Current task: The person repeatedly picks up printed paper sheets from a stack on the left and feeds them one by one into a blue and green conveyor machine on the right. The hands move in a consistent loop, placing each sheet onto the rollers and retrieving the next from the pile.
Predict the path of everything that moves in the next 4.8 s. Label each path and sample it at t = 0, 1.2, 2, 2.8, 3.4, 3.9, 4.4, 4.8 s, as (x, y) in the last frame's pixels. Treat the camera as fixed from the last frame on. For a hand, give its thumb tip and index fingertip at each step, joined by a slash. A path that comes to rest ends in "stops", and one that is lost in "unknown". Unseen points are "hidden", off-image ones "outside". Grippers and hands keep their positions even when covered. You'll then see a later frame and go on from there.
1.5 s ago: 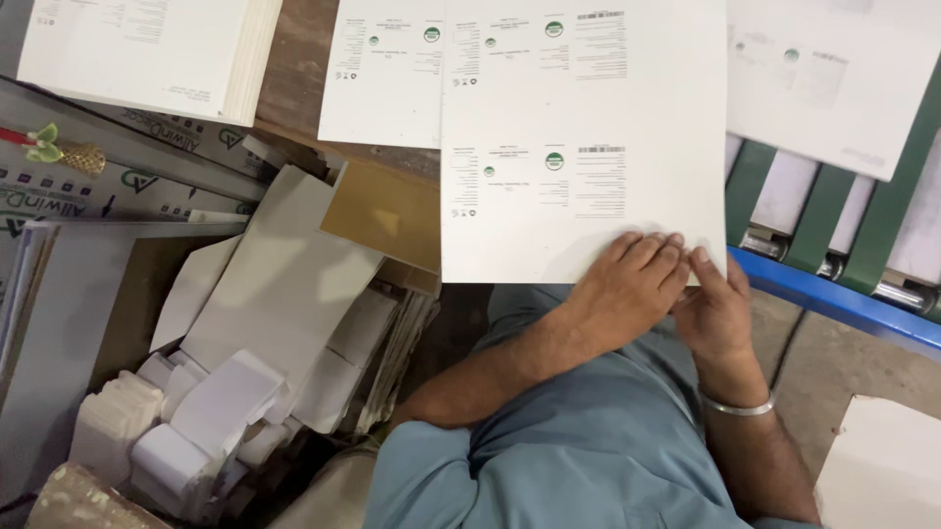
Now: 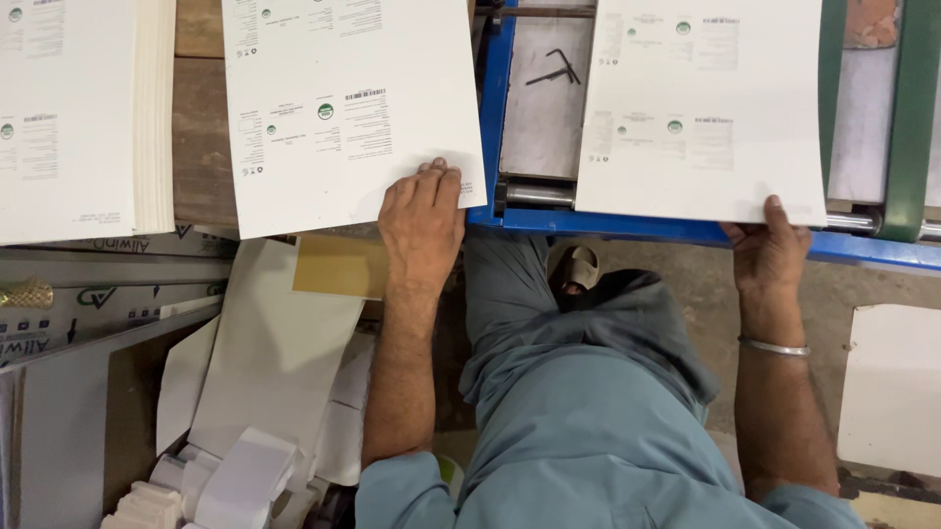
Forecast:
printed white paper sheet: (703, 103) (724, 8) hidden hidden hidden hidden hidden hidden
printed white paper sheet: (353, 110) (532, 142) (740, 154) (747, 84) outside hidden hidden hidden
printed white paper sheet: hidden (317, 64) (317, 64) (317, 64) (317, 64) (323, 51) (626, 69) (723, 71)
left hand: (459, 193)/(453, 171) (567, 245)/(550, 204) (459, 183)/(459, 165) (455, 189)/(459, 159) (458, 183)/(444, 151) (429, 193)/(429, 158) (544, 195)/(514, 151) (454, 183)/(454, 151)
right hand: (776, 196)/(769, 185) (707, 221)/(704, 215) (818, 306)/(815, 298) (836, 187)/(836, 177) outside (809, 12)/(814, 7) (745, 126)/(751, 120) (810, 121)/(840, 115)

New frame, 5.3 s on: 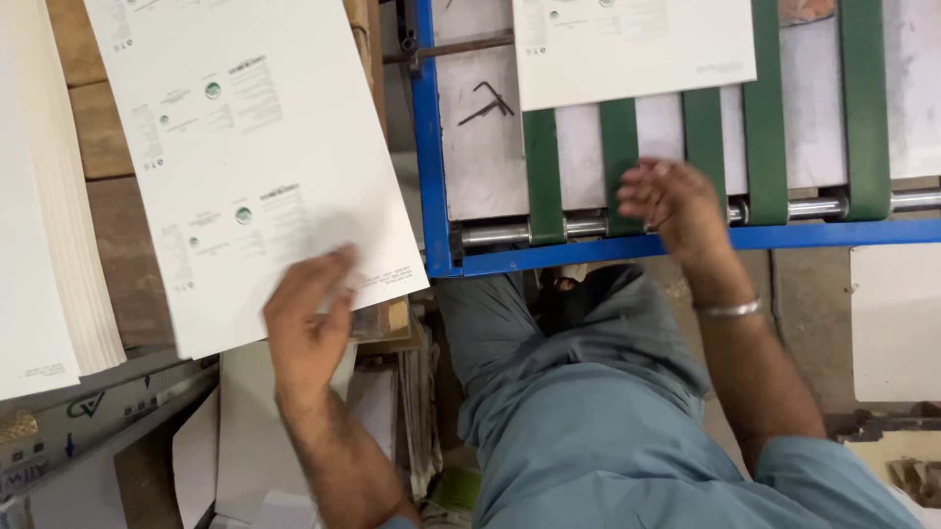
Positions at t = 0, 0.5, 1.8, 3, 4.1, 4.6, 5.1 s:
printed white paper sheet: (257, 162) (466, 152) (633, 96) hidden hidden hidden hidden
printed white paper sheet: hidden (227, 192) (261, 179) (645, 205) (610, 223) (610, 223) hidden
printed white paper sheet: hidden hidden hidden (249, 160) (245, 200) (470, 199) (650, 185)
left hand: (357, 279)/(351, 248) (520, 292)/(495, 255) (399, 275)/(391, 242) (388, 258)/(383, 239) (357, 260)/(347, 233) (499, 308)/(470, 261) (391, 264)/(372, 240)
right hand: (659, 161)/(641, 158) (630, 208)/(624, 194) (632, 248)/(611, 234) (747, 316)/(742, 302) (648, 266)/(631, 248) (642, 247)/(649, 214) (738, 296)/(754, 273)

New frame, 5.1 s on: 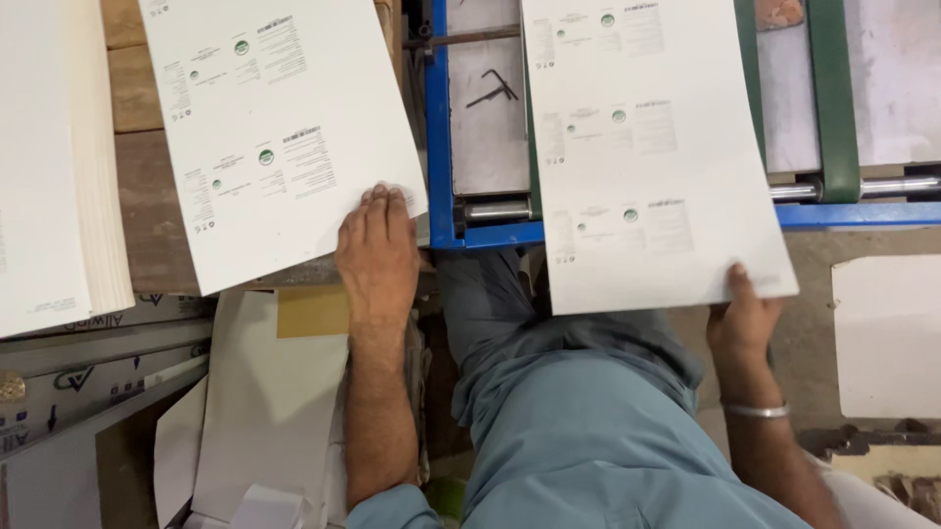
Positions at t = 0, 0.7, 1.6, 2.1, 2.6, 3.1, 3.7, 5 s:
printed white paper sheet: (654, 154) (641, 110) (621, 34) hidden hidden hidden hidden hidden
printed white paper sheet: (279, 132) (279, 132) (412, 160) (582, 147) (657, 163) (651, 97) (648, 22) hidden
printed white paper sheet: hidden hidden (289, 110) (289, 110) (289, 110) (289, 110) (289, 110) (537, 61)
left hand: (410, 218)/(394, 192) (412, 233)/(404, 209) (554, 274)/(552, 246) (503, 251)/(483, 214) (408, 218)/(405, 187) (413, 224)/(409, 191) (410, 227)/(405, 191) (491, 227)/(462, 189)
right hand: (735, 266)/(750, 246) (711, 172)/(725, 154) (569, 261)/(546, 237) (720, 218)/(729, 198) (761, 297)/(764, 285) (745, 156)/(755, 148) (736, 75)/(736, 74) (665, 153)/(673, 141)

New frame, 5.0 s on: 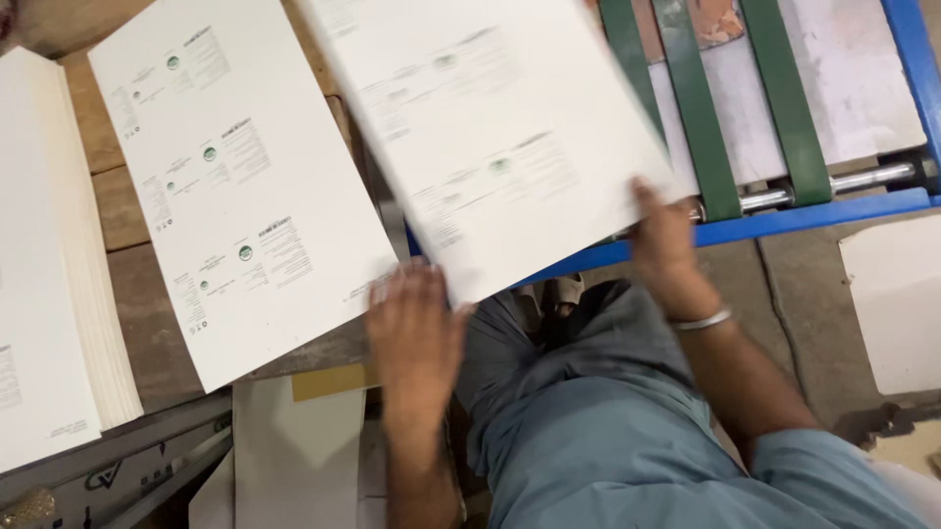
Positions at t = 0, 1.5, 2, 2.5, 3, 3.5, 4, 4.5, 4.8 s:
printed white paper sheet: (493, 132) (585, 8) hidden hidden hidden hidden hidden hidden hidden
printed white paper sheet: (243, 184) (440, 116) (594, 170) (586, 123) (542, 115) (542, 115) hidden hidden hidden
printed white paper sheet: hidden (217, 202) (218, 226) (234, 239) (281, 266) (552, 163) (621, 179) (600, 150) (587, 126)
left hand: (469, 303)/(435, 270) (484, 295)/(454, 261) (371, 303)/(360, 279) (390, 305)/(375, 274) (428, 296)/(420, 267) (409, 289)/(383, 260) (380, 280)/(373, 263) (377, 287)/(368, 264) (382, 298)/(368, 268)
right hand: (634, 196)/(641, 181) (605, 184)/(603, 173) (705, 264)/(709, 246) (676, 180)/(674, 171) (567, 282)/(544, 264) (684, 198)/(692, 173) (737, 279)/(743, 265) (705, 202)/(708, 187) (665, 192)/(652, 189)

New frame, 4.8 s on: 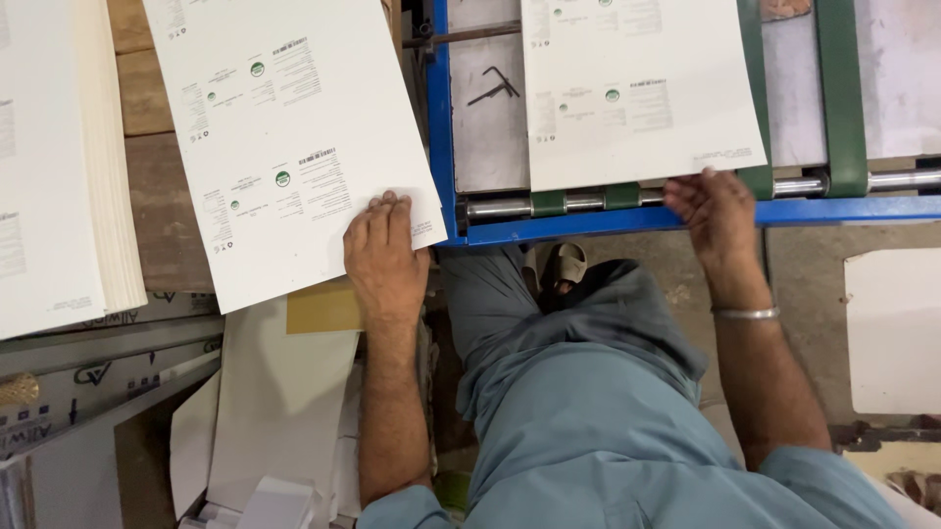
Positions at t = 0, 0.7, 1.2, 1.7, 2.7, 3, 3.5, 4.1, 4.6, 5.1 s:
printed white paper sheet: (643, 88) (637, 31) hidden hidden hidden hidden hidden hidden hidden hidden
printed white paper sheet: (291, 147) (429, 149) (666, 130) (649, 171) (726, 82) (726, 82) hidden hidden hidden hidden
printed white paper sheet: hidden (287, 140) (287, 140) (287, 140) (298, 137) (437, 147) (663, 144) (636, 133) (630, 104) (630, 104)
printed white paper sheet: hidden hidden hidden hidden hidden (255, 149) (255, 149) (288, 171) (275, 186) (580, 143)
left hand: (410, 236)/(403, 201) (564, 266)/(547, 215) (395, 220)/(389, 194) (398, 230)/(394, 194) (384, 240)/(376, 208) (555, 291)/(539, 240) (391, 226)/(380, 203) (400, 257)/(393, 230) (376, 249)/(371, 220) (475, 254)/(443, 214)
right hand: (707, 170)/(693, 166) (572, 238)/(556, 224) (755, 214)/(770, 194) (729, 265)/(736, 250) (604, 265)/(584, 247) (578, 240)/(567, 218) (758, 241)/(771, 220) (721, 213)/(732, 195) (637, 248)/(615, 234) (696, 211)/(705, 188)

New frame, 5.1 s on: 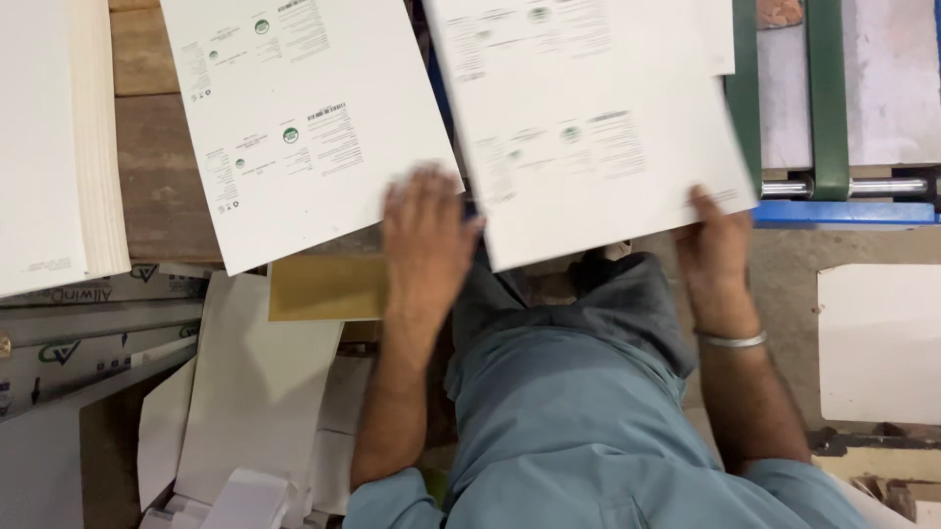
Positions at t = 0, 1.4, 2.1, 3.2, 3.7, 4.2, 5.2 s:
printed white paper sheet: (588, 118) (653, 99) hidden hidden hidden hidden hidden
printed white paper sheet: (301, 125) (315, 112) (653, 127) (686, 135) (725, 154) stops
printed white paper sheet: (38, 147) (38, 147) (38, 147) (38, 147) (38, 147) (102, 266) (66, 257)
left hand: (482, 221)/(453, 180) (420, 198)/(413, 166) (591, 309)/(585, 289) (479, 308)/(478, 295) (61, 261)/(26, 221) (49, 252)/(80, 240) (220, 239)/(210, 223)
right hand: (695, 190)/(705, 169) (673, 214)/(655, 208) (759, 198)/(767, 169) (780, 239)/(791, 221) (750, 287)/(731, 289) (549, 249)/(533, 240) (434, 173)/(421, 157)

